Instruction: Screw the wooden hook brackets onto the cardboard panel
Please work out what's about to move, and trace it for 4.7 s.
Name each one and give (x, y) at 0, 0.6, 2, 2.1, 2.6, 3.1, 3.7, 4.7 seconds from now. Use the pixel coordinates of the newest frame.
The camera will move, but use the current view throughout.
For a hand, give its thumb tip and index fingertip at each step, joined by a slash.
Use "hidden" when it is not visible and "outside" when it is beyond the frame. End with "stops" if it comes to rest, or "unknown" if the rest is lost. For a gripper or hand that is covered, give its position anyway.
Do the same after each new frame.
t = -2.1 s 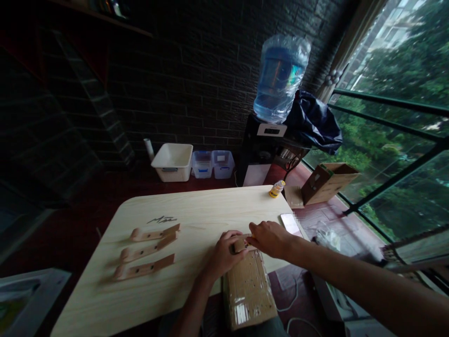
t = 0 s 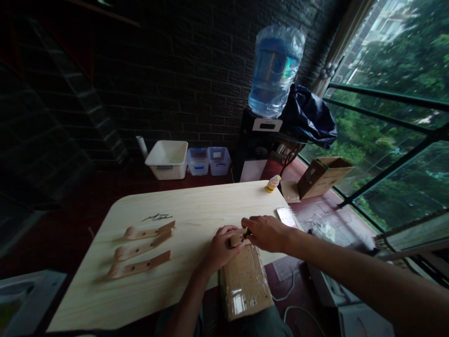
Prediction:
yellow and black screwdriver: (248, 233) (245, 234) (244, 235) (244, 236) (247, 235) (247, 235) (248, 236) (254, 248)
wooden hook bracket: (240, 238) (239, 239) (239, 240) (239, 239) (240, 239) (240, 240) (240, 239) (245, 249)
left hand: (241, 246)/(243, 237) (240, 247)/(243, 237) (240, 248)/(242, 237) (240, 248)/(242, 236) (242, 246)/(243, 237) (242, 246)/(244, 238) (241, 247)/(243, 238) (239, 255)/(240, 245)
right hand: (248, 238)/(245, 231) (247, 237)/(247, 232) (246, 239)/(243, 233) (245, 239)/(244, 234) (247, 240)/(246, 233) (248, 239)/(246, 234) (248, 240)/(246, 232) (258, 252)/(254, 249)

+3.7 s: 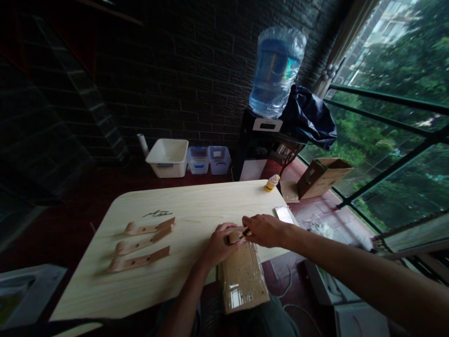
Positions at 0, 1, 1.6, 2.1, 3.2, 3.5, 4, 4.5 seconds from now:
yellow and black screwdriver: (246, 231) (252, 243) (253, 242) (249, 233) (244, 233) stops
wooden hook bracket: (239, 235) (243, 244) (244, 243) (241, 239) (239, 236) stops
right hand: (246, 235)/(245, 228) (256, 247)/(252, 244) (253, 247)/(251, 244) (252, 234)/(252, 233) (243, 234)/(246, 226) (246, 237)/(242, 230) (247, 235)/(243, 228) (246, 236)/(248, 231)

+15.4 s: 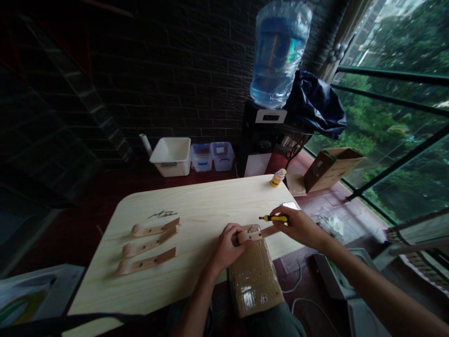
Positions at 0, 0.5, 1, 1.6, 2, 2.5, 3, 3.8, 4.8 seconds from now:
yellow and black screwdriver: (276, 218) (255, 216) (255, 210) (245, 213) (248, 217) (251, 227) (272, 255) (355, 322) (262, 192)
wooden hook bracket: (257, 234) (254, 235) (258, 233) (254, 233) (254, 233) (254, 233) (254, 233) (254, 233) (242, 214)
left hand: (250, 242)/(246, 236) (249, 241)/(246, 233) (249, 244)/(244, 230) (233, 221)/(234, 218) (225, 218)/(226, 218) (232, 223)/(234, 224) (253, 246)/(255, 245) (269, 277)/(263, 254) (242, 215)/(237, 211)
right hand: (276, 224)/(272, 219) (256, 225)/(256, 218) (252, 217)/(255, 218) (238, 220)/(246, 223) (244, 221)/(244, 223) (249, 232)/(246, 228) (269, 261)/(262, 251) (374, 328)/(343, 300) (270, 190)/(265, 193)

